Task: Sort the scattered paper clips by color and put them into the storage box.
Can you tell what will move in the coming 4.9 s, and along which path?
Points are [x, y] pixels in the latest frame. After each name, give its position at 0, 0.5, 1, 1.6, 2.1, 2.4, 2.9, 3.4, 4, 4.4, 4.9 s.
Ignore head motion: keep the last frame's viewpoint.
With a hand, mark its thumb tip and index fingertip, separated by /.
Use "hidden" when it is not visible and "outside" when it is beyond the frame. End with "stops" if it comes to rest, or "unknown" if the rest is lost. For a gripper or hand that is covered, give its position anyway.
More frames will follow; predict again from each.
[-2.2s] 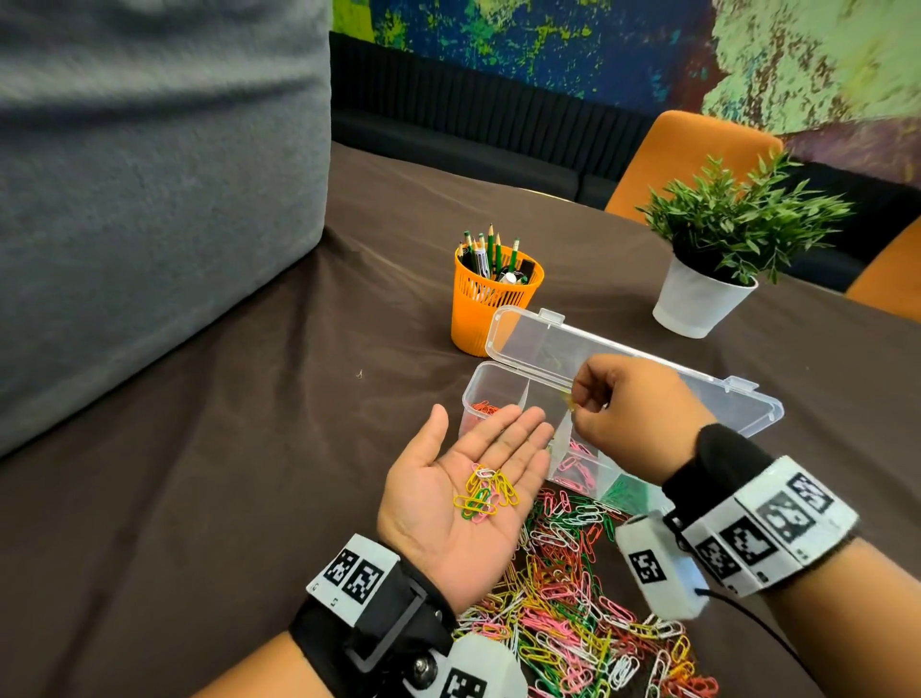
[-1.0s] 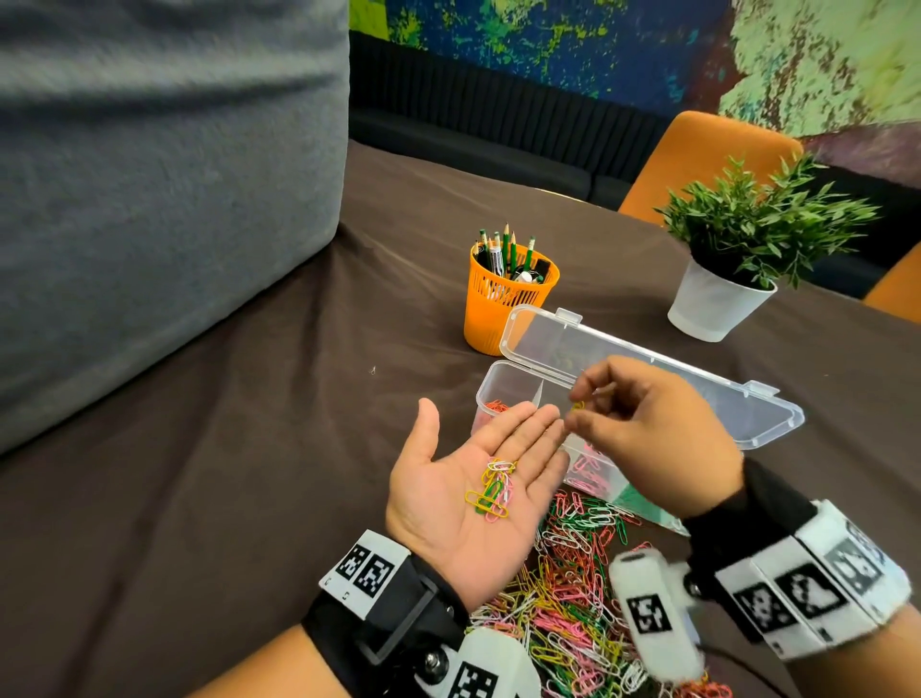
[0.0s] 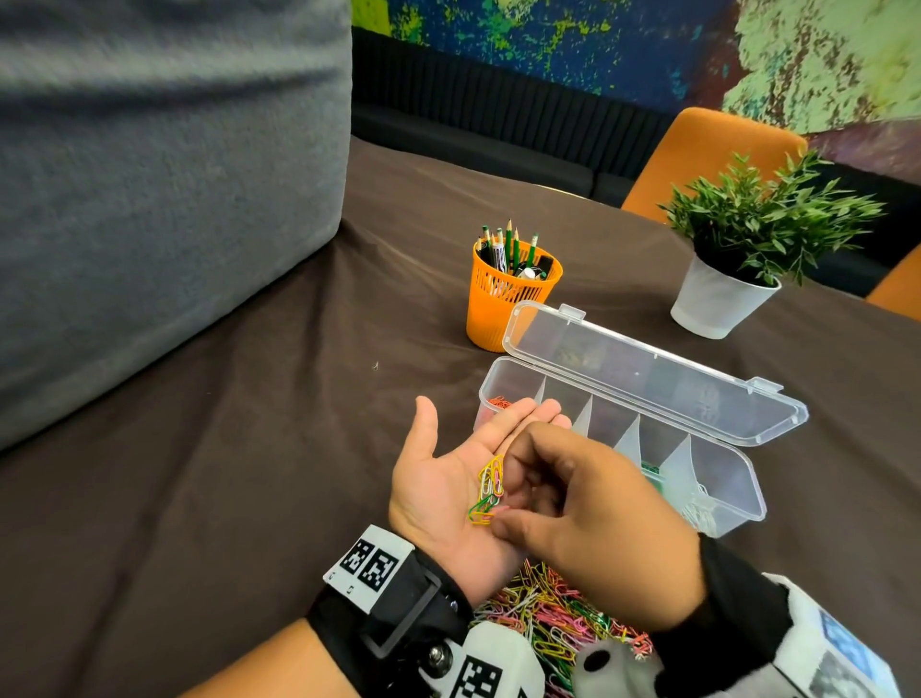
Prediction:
pink paper clip: hidden hidden [520, 476] [533, 472] [610, 407] hidden hidden hidden hidden hidden hidden
small bunch of yellow paper clips: hidden [478, 528] [481, 534] [482, 535] [477, 529] [476, 529] [480, 533] [480, 534] [483, 525] [509, 512] [588, 387]
left hand: [432, 392]/[538, 410] [438, 391]/[541, 413] [435, 391]/[546, 413] [442, 393]/[549, 406] [441, 392]/[533, 405] [437, 392]/[528, 400] [444, 394]/[542, 408] [439, 395]/[540, 409] [434, 386]/[534, 398] [429, 391]/[525, 398] [431, 393]/[520, 403]
right hand: [494, 532]/[510, 499] [596, 418]/[606, 418] [521, 494]/[526, 476] [535, 478]/[529, 450] [619, 417]/[635, 422] [599, 431]/[599, 424] [526, 463]/[537, 460] [516, 486]/[512, 486] [498, 539]/[485, 520] [499, 529]/[496, 520] [590, 398]/[589, 397]

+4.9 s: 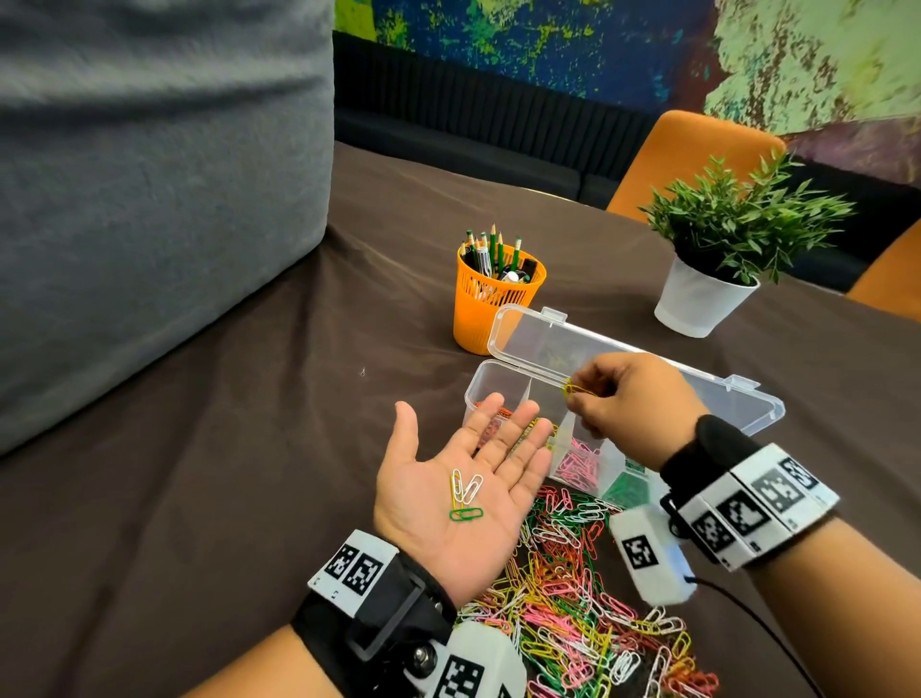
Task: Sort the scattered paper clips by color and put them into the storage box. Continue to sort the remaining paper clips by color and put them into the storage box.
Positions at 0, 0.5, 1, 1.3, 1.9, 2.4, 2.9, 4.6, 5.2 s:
left hand: [416, 398]/[505, 406] [415, 396]/[514, 410] [418, 398]/[523, 412] [425, 399]/[519, 407] [425, 393]/[513, 404] [592, 399]/[592, 453] [611, 381]/[574, 401] unknown
right hand: [574, 399]/[572, 398] [488, 494]/[473, 485] [514, 475]/[507, 476] [707, 443]/[693, 447] [504, 517]/[495, 515] [733, 479]/[737, 453] [861, 557]/[857, 555] unknown

